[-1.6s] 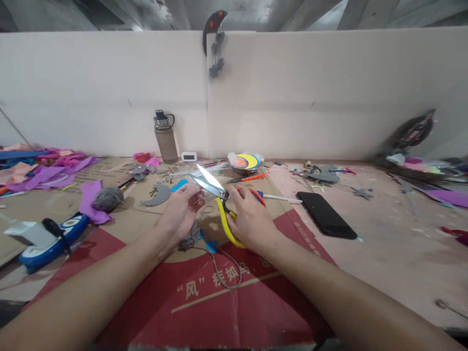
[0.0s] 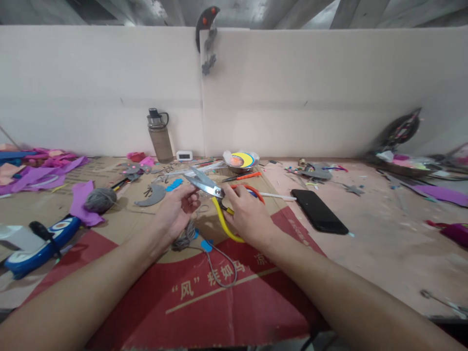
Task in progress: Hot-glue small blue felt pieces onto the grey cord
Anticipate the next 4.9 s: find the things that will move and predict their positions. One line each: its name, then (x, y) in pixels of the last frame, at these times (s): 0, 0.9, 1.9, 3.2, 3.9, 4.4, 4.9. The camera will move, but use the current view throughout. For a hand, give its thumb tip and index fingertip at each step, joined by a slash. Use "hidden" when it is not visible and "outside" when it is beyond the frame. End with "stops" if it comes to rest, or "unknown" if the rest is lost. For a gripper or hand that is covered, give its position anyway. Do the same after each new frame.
yellow and red handled scissors: (220, 195) (220, 194) (220, 197) (234, 185) (222, 193) stops
small grey felt piece: (197, 187) (196, 188) (197, 187) (215, 195) (198, 181) (196, 184) (195, 181)
left hand: (197, 187)/(192, 188) (198, 188)/(193, 188) (196, 189)/(192, 188) (212, 190)/(213, 192) (196, 184)/(195, 185) stops
right hand: (224, 208)/(221, 186) (226, 207)/(222, 186) (225, 208)/(222, 191) (219, 192)/(228, 181) (226, 205)/(222, 185) stops

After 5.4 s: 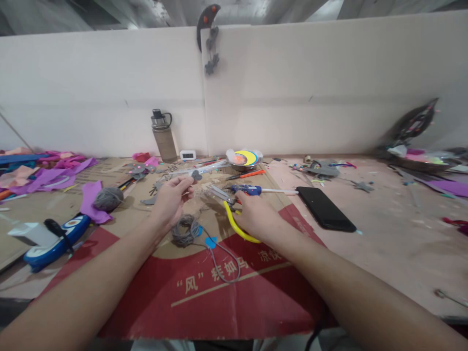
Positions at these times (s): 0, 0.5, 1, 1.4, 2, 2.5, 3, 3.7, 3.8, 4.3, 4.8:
yellow and red handled scissors: (230, 203) (228, 213) (233, 206) (217, 188) (215, 194) (217, 195) (217, 194) (219, 195) (218, 194) (219, 191) (218, 195)
small grey felt piece: (196, 175) (201, 180) (195, 178) (186, 176) (188, 182) stops
left hand: (194, 178)/(192, 183) (200, 182)/(195, 188) (191, 178)/(186, 184) (185, 178)/(181, 182) (191, 182)/(186, 185) (192, 180)/(188, 183) (193, 180)/(189, 184) (191, 181)/(189, 183) (191, 180)/(188, 182) (191, 181)/(188, 185) (194, 181)/(187, 187)
right hand: (235, 212)/(237, 205) (229, 211)/(234, 210) (237, 219)/(237, 207) (227, 208)/(214, 183) (219, 207)/(216, 189) (223, 207)/(218, 187) (223, 207)/(218, 187) (224, 206)/(218, 186) (223, 205)/(218, 186) (225, 203)/(222, 185) (224, 208)/(219, 187)

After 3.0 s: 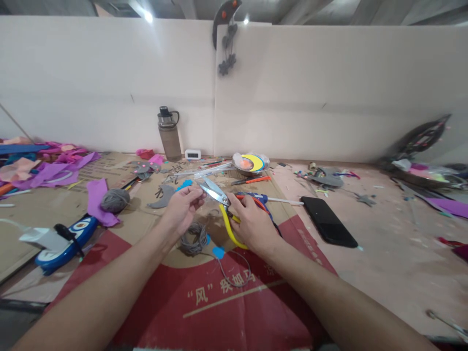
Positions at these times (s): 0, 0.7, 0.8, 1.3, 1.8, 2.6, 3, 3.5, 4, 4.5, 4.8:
yellow and red handled scissors: (227, 203) (228, 204) (228, 203) (230, 201) (228, 204) (228, 203) (237, 199) (234, 214) stops
small grey felt piece: (203, 190) (205, 189) (203, 188) (204, 187) (203, 191) (204, 189) (197, 183) (209, 189) (217, 192) (221, 196) (220, 194)
left hand: (205, 190)/(200, 193) (202, 189)/(199, 190) (201, 188)/(199, 190) (203, 189)/(198, 193) (205, 190)/(198, 196) (204, 189)/(199, 193) (195, 184)/(191, 188) (206, 197)/(206, 191) (211, 199)/(212, 196) (222, 200)/(218, 201) (222, 198)/(217, 201)
right hand: (231, 216)/(227, 195) (232, 215)/(227, 194) (232, 215)/(227, 194) (235, 213)/(231, 194) (233, 217)/(228, 195) (232, 215)/(227, 196) (240, 210)/(237, 203) (232, 206)/(229, 210) (226, 197)/(232, 206) (225, 196)/(226, 206) (225, 196)/(224, 206)

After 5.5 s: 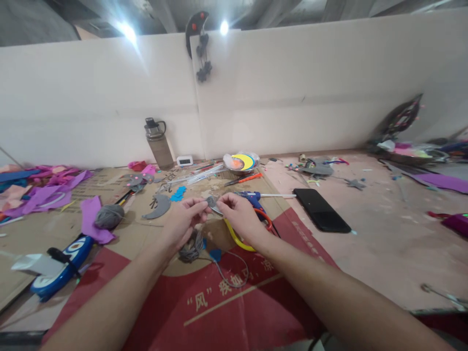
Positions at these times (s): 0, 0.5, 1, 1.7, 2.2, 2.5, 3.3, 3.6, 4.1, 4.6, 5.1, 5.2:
yellow and red handled scissors: (227, 218) (227, 218) (230, 216) (213, 206) (214, 206) (216, 205) (215, 205) (222, 203) (228, 227) stops
small grey felt piece: (211, 201) (207, 201) (194, 192) (186, 190) (187, 196) (192, 195) (192, 195) (183, 188) (201, 193) (217, 199) (190, 213) (190, 213)
left hand: (209, 203)/(206, 206) (206, 201)/(202, 206) (194, 193)/(191, 198) (186, 192)/(183, 194) (192, 197)/(187, 196) (193, 196)/(189, 198) (195, 196)/(193, 199) (184, 190)/(180, 194) (199, 195)/(196, 198) (197, 191)/(199, 196) (185, 187)/(184, 193) (188, 188)/(186, 195)
right hand: (218, 201)/(219, 206) (220, 204)/(217, 206) (238, 224)/(238, 215) (229, 221)/(212, 196) (221, 218)/(214, 199) (224, 216)/(216, 197) (222, 217)/(216, 201) (230, 213)/(228, 203) (223, 206)/(222, 206) (218, 200)/(225, 208) (196, 206)/(195, 210) (197, 199)/(195, 202)

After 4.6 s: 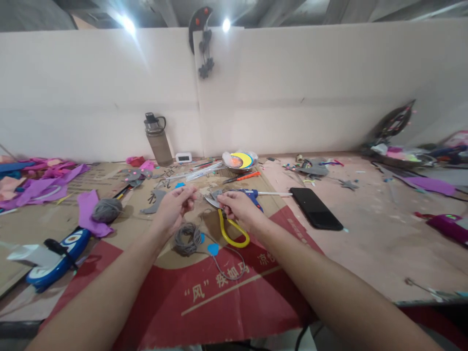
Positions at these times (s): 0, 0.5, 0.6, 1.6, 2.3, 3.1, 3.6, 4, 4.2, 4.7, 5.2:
small grey felt piece: (216, 194) (189, 208) (189, 208) hidden hidden (190, 208) (203, 195) (207, 193) (207, 195) (206, 192) (202, 190)
left hand: (197, 186)/(198, 191) (185, 181)/(183, 187) (187, 182)/(186, 189) (203, 193)/(199, 192) (204, 196)/(198, 191) (189, 208)/(189, 206) (195, 196)/(198, 196) (201, 194)/(200, 189) (205, 194)/(203, 199) (209, 199)/(205, 197) (203, 195)/(199, 193)
right hand: (217, 196)/(223, 203) (195, 201)/(194, 204) (197, 194)/(194, 197) (201, 195)/(208, 199) (200, 197)/(207, 201) (207, 198)/(209, 207) (207, 190)/(206, 198) (211, 190)/(214, 196) (209, 192)/(213, 197) (210, 189)/(214, 196) (206, 193)/(210, 198)

